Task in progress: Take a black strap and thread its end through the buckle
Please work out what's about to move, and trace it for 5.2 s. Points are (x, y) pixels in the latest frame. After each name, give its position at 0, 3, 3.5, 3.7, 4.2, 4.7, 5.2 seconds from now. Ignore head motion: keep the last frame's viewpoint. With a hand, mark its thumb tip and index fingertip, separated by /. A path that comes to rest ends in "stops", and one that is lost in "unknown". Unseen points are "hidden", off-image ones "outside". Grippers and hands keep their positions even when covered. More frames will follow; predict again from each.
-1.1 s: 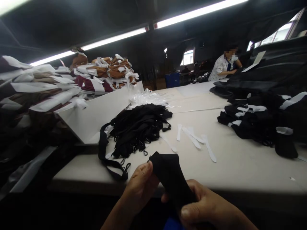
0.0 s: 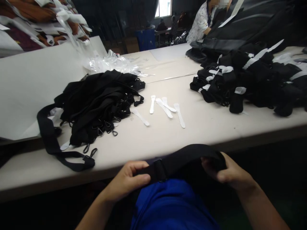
black webbing strap with buckle: (182, 157) (108, 152) (181, 183) (209, 185) (276, 188) (238, 170) (208, 156)
right hand: (218, 183)/(201, 168) (196, 168)/(196, 169) (252, 169)/(251, 170) (289, 165)/(283, 167) outside (247, 152)/(246, 154) (212, 160)/(212, 149)

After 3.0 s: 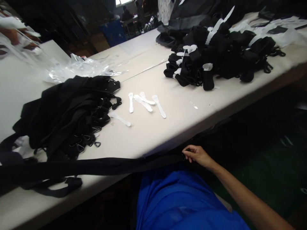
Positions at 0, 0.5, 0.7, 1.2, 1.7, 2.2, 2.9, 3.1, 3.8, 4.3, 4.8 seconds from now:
black webbing strap with buckle: (91, 167) (174, 170) (195, 164) (237, 152) (208, 145) (185, 140) (187, 149) (187, 150) (187, 145) (188, 160) (187, 160)
right hand: (184, 152)/(184, 152) (228, 138)/(229, 139) (251, 126)/(249, 128) (277, 116)/(274, 122) (211, 127)/(211, 129) (189, 142)/(188, 132) (191, 141)/(187, 138) (191, 141)/(186, 138) (192, 145)/(188, 144) (190, 148)/(190, 151) (190, 149)/(192, 156)

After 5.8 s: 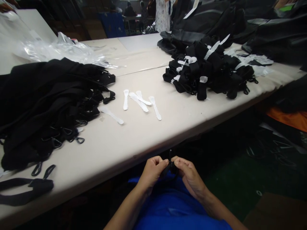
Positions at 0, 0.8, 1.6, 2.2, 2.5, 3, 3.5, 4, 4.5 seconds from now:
black webbing strap with buckle: (170, 170) (162, 187) (163, 163) (157, 163) (156, 160) (159, 156) (157, 174) (162, 193) (160, 188)
left hand: (171, 158)/(162, 167) (166, 160)/(164, 161) (155, 165)/(161, 160) (156, 161)/(158, 161) (155, 159)/(158, 160) (157, 157)/(157, 162) (150, 168)/(156, 162) (161, 187)/(167, 190) (156, 178)/(163, 185)
right hand: (174, 161)/(173, 169) (168, 165)/(169, 166) (170, 160)/(169, 157) (164, 161)/(160, 161) (157, 164)/(157, 158) (163, 158)/(161, 155) (164, 165)/(161, 165) (170, 159)/(162, 160) (172, 169)/(159, 169)

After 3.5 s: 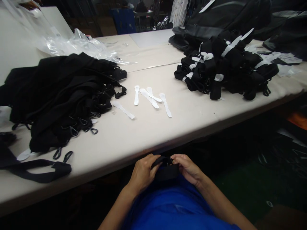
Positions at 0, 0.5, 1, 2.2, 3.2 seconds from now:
black webbing strap with buckle: (166, 170) (171, 188) (170, 183) (172, 184) (161, 167)
left hand: (159, 163)/(164, 158) (170, 182)/(175, 186) (166, 172)/(171, 181) (169, 177)/(174, 164) (161, 166)/(159, 174)
right hand: (173, 161)/(170, 161) (179, 157)/(170, 157) (183, 166)/(168, 165) (171, 162)/(169, 157) (167, 166)/(165, 164)

